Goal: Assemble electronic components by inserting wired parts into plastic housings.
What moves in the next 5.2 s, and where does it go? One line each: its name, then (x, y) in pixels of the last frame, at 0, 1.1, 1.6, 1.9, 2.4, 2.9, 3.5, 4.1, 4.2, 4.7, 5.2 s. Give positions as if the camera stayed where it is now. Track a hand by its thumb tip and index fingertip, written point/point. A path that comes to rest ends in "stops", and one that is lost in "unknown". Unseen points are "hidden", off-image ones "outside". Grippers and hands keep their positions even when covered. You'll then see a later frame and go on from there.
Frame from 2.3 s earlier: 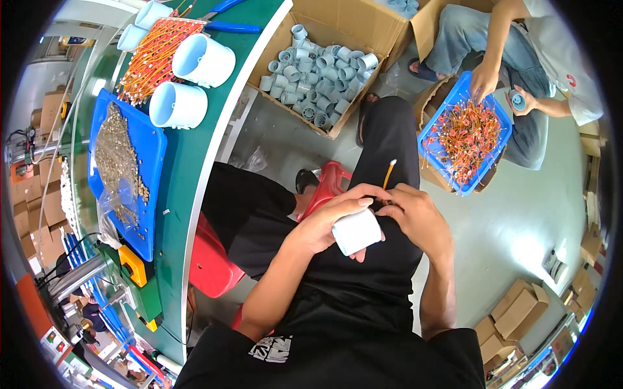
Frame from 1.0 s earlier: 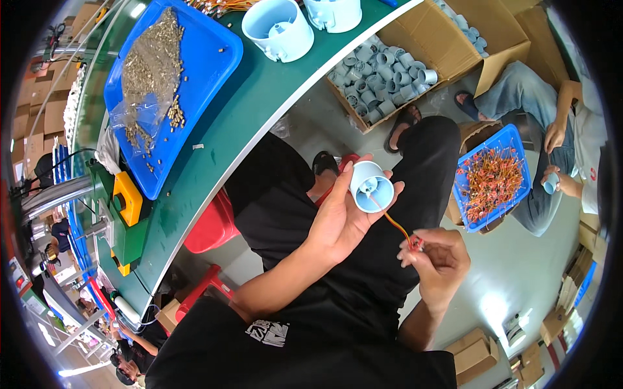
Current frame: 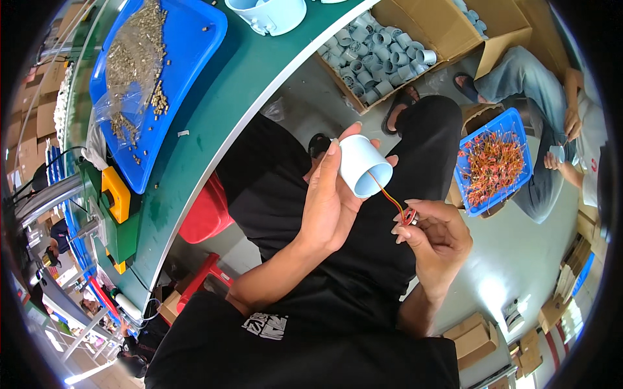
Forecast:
light blue plastic housing: (364, 166) (375, 170) (380, 166) (355, 165) (358, 168) (351, 171) (357, 169) (381, 174) (376, 181) (378, 185) (383, 189)
small circuit board with orange wire: (408, 217) (382, 190) (384, 174) hidden hidden hidden (365, 177) (379, 174) (374, 183) (380, 191) (386, 195)
left hand: (331, 143)/(358, 128) (341, 152)/(319, 129) (345, 143)/(355, 129) (337, 145)/(371, 143) (342, 142)/(368, 151) (335, 144)/(362, 157) (342, 140)/(375, 153) (360, 141)/(411, 152) (361, 146)/(411, 160) (360, 154)/(409, 163) (362, 151)/(408, 165)
right hand: (394, 232)/(411, 204) (377, 188)/(388, 175) (388, 183)/(393, 167) (379, 191)/(375, 177) (370, 182)/(373, 170) (362, 190)/(362, 174) (363, 191)/(369, 177) (401, 201)/(403, 173) (402, 202)/(400, 179) (387, 208)/(393, 181) (394, 208)/(397, 193)

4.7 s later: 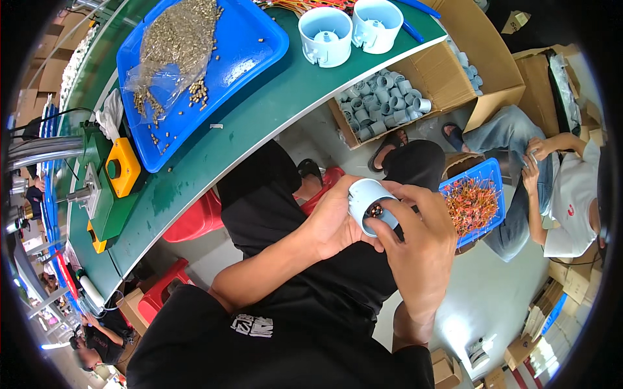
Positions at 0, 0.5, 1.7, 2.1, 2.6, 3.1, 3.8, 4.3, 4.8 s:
light blue plastic housing: (372, 206) (375, 211) (359, 203) (331, 187) (328, 181) (321, 176) (305, 172) (322, 175) (350, 196)
left hand: (361, 178)/(399, 191) (362, 177)/(398, 193) (360, 173)/(375, 194) (330, 165)/(345, 181) (325, 153)/(344, 171) (318, 153)/(333, 170) (306, 153)/(325, 169) (310, 145)/(334, 158) (341, 170)/(363, 184)
right hand: (380, 224)/(388, 202) (385, 225)/(390, 212) (374, 233)/(369, 210) (353, 216)/(354, 199) (351, 216)/(352, 194) (342, 207)/(341, 186) (317, 211)/(324, 190) (339, 198)/(341, 179) (354, 208)/(385, 174)

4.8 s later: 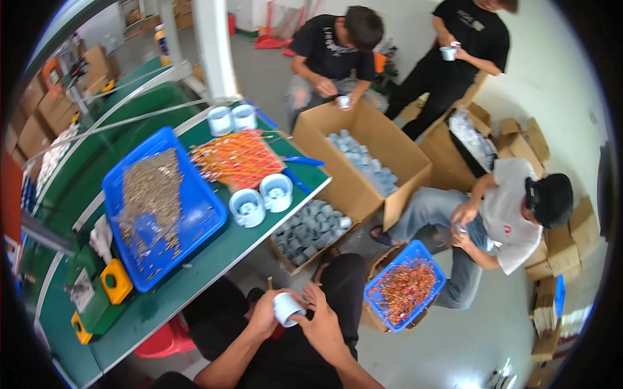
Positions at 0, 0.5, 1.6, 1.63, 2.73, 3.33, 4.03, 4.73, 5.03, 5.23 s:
light blue plastic housing: (287, 308) (292, 320) (299, 318) (299, 318) (301, 316) (314, 326) (326, 328) (298, 300) stops
small circuit board with orange wire: hidden hidden hidden hidden (301, 316) (313, 336) (327, 336) (297, 299) stops
left hand: (277, 292)/(296, 299) (281, 302)/(297, 307) (296, 294)/(301, 290) (296, 294)/(300, 289) (327, 332)/(295, 294) (336, 345)/(315, 306) (344, 341)/(322, 302) (276, 282)/(311, 282) stops
right hand: (291, 316)/(308, 288) (297, 327)/(296, 307) (299, 323)/(301, 304) (299, 323)/(301, 304) (309, 318)/(307, 298) (303, 325)/(301, 318) (313, 325)/(311, 318) (305, 316)/(304, 307) stops

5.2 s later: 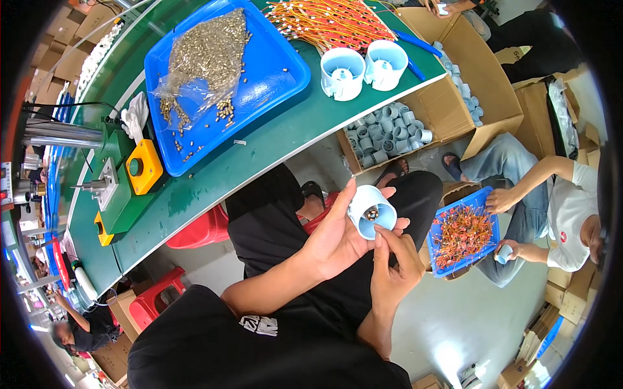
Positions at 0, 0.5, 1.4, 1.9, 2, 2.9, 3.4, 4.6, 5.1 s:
light blue plastic housing: (371, 212) (372, 213) (399, 259) (397, 256) (394, 248) (370, 210) (374, 216) (364, 210) (372, 229)
small circuit board with orange wire: (371, 213) (371, 215) (397, 273) (395, 271) (393, 262) (370, 209) hidden (366, 220) (368, 232)
left hand: (349, 181)/(392, 191) (351, 181)/(392, 193) (404, 276)/(418, 222) (404, 269)/(409, 223) (403, 260)/(400, 212) (359, 181)/(395, 198) (364, 192)/(387, 202) (377, 225)/(368, 181) (374, 239)/(379, 222)
right hand: (375, 237)/(380, 226) (377, 234)/(385, 222) (392, 243)/(382, 233) (383, 238)/(373, 233) (383, 233)/(373, 229) (376, 236)/(383, 227) (370, 225)/(398, 195) (360, 232)/(381, 199) (360, 240)/(381, 220)

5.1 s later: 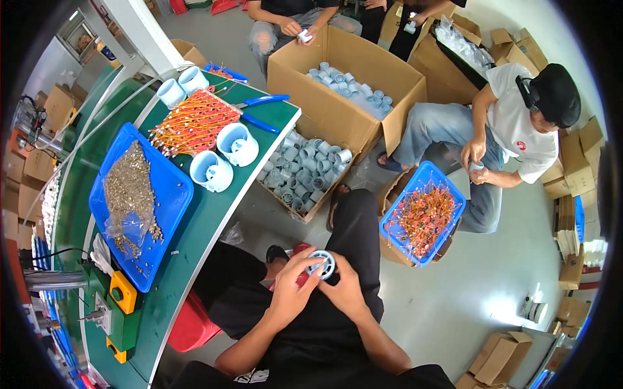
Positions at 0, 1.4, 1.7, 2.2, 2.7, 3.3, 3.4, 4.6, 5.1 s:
light blue plastic housing: (320, 265) (312, 273) (308, 274) (321, 276) (324, 237) (339, 224) (346, 228) (344, 241) (339, 241)
small circuit board with orange wire: (318, 268) (308, 261) (303, 261) hidden hidden hidden hidden (346, 223) (341, 222)
left hand: (323, 272)/(320, 256) (307, 253)/(309, 248) (298, 253)/(298, 256) (305, 254)/(312, 255) (334, 248)/(318, 224) (206, 359)/(203, 315) unknown
right hand: (317, 278)/(327, 252) (312, 290)/(316, 258) (309, 290)/(308, 261) (322, 291)/(312, 269) (324, 251)/(324, 215) (334, 236)/(338, 213) (335, 238)/(342, 218) (338, 250)/(346, 237) (333, 252)/(339, 236)

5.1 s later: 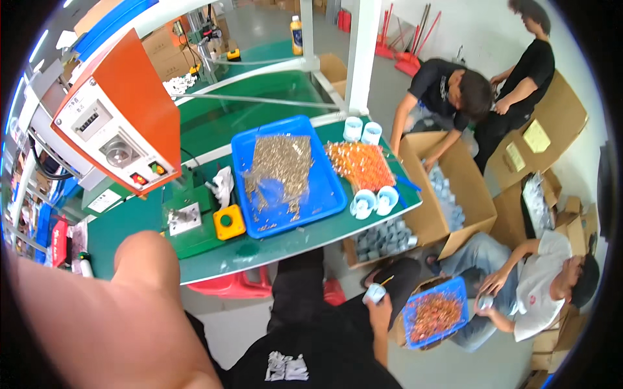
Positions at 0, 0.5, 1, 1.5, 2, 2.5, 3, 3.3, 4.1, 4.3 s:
light blue plastic housing: (375, 294) (374, 294) (372, 294) (376, 291) (361, 256) (352, 254) hidden hidden hidden hidden
light blue plastic housing: (363, 203) (363, 203) (363, 203) (363, 203) (363, 203) (351, 208) (358, 230) (349, 225) stops
left hand: (65, 291)/(34, 251) (85, 319)/(53, 283) (90, 343)/(52, 309) (161, 373)/(113, 343) (351, 228)/(345, 194) (352, 226)/(344, 197) (363, 242)/(354, 217) (349, 236)/(342, 208) (346, 226)/(335, 204) (347, 225)/(337, 205)
right hand: (367, 298)/(376, 291) (367, 299)/(375, 293) (364, 295)/(373, 289) (369, 296)/(378, 290) (358, 257)/(371, 255) (346, 258)/(355, 254) (413, 265)/(411, 263) (406, 304)/(405, 303) (396, 314)/(397, 315) (397, 315)/(397, 316)

